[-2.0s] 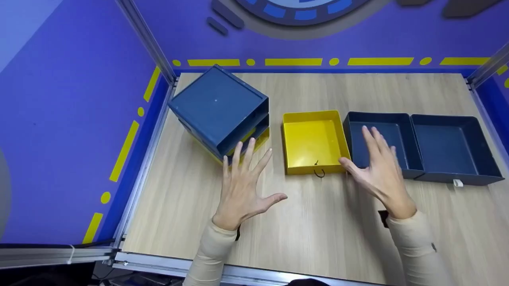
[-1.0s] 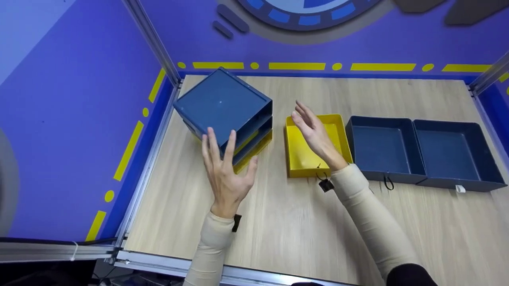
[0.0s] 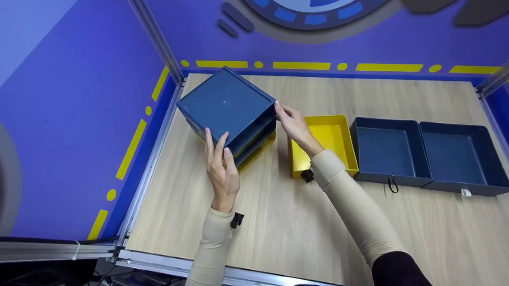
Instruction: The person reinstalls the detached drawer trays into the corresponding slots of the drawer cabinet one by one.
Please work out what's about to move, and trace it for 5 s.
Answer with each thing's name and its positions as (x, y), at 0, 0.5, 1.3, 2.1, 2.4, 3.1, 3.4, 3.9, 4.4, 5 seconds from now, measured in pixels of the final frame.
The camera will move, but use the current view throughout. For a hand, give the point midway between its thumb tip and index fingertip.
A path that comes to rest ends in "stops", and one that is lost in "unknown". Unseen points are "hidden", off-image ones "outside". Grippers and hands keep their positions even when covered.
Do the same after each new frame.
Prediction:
left hand: (231, 144) (248, 153) (233, 149) stops
right hand: (277, 106) (277, 106) (286, 115) (337, 130) (352, 132) (400, 138) (423, 147) (451, 162) (459, 177) (465, 187)

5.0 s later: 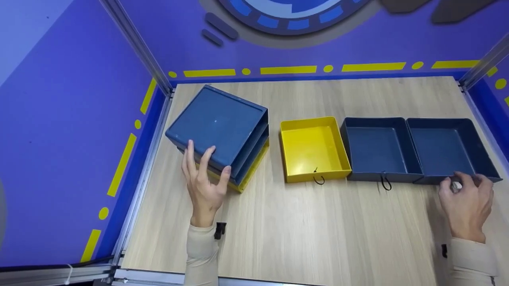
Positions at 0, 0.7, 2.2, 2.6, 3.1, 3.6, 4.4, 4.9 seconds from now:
blue drawer tray with white tab: (450, 151) (451, 150) (460, 139) (428, 137) (408, 137) (391, 139) (347, 148) (318, 157)
right hand: (455, 180) (448, 182) (463, 177) (438, 175) (419, 176) (405, 178) (371, 187) (348, 194)

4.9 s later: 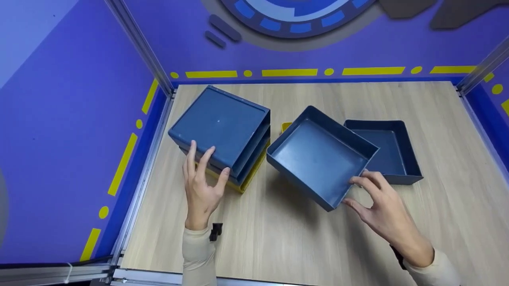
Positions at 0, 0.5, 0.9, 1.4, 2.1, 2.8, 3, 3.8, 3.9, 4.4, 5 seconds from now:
blue drawer tray with white tab: (321, 158) (300, 164) (289, 164) (283, 162) (276, 159) (267, 152) (265, 152) (264, 151) (264, 151) (262, 148) (257, 146)
right hand: (349, 195) (331, 200) (320, 199) (315, 197) (305, 190) (290, 180) (290, 177) (292, 181) (290, 181) (280, 177) (269, 170)

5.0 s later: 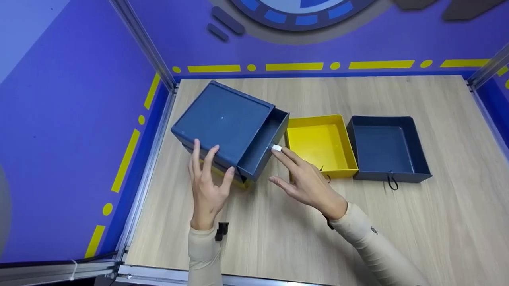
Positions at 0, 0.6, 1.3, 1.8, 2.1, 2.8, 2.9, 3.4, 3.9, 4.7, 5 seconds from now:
right hand: (274, 167) (265, 162) (260, 159) (260, 161) (265, 162) (293, 162) (299, 162) (330, 165) (366, 167) (387, 176) (386, 177)

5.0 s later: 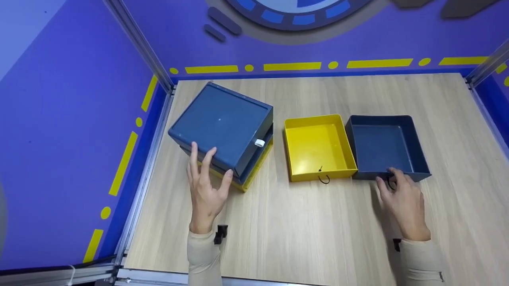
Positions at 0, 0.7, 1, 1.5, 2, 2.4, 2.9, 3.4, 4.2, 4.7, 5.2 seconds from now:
blue drawer tray with black loop: (387, 148) (394, 146) (406, 138) (404, 132) (391, 132) (375, 134) (349, 143) (322, 157) (293, 171) (283, 172) (277, 168)
right hand: (385, 177) (394, 173) (402, 170) (404, 166) (396, 167) (383, 169) (365, 177) (344, 190) (319, 201) (310, 199) (300, 193)

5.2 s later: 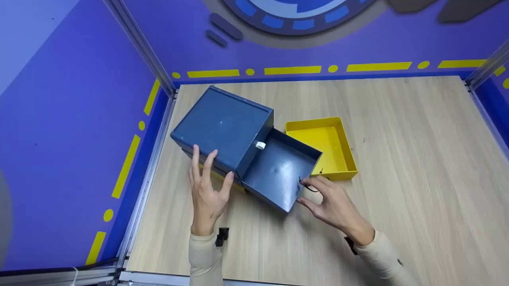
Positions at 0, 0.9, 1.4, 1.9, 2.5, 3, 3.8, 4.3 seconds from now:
blue drawer tray with black loop: (278, 169) (270, 163) (270, 163) (268, 161) (263, 158) (258, 158) stops
right hand: (301, 195) (284, 182) (291, 186) (284, 182) (270, 174) (263, 171) (264, 170) (286, 172)

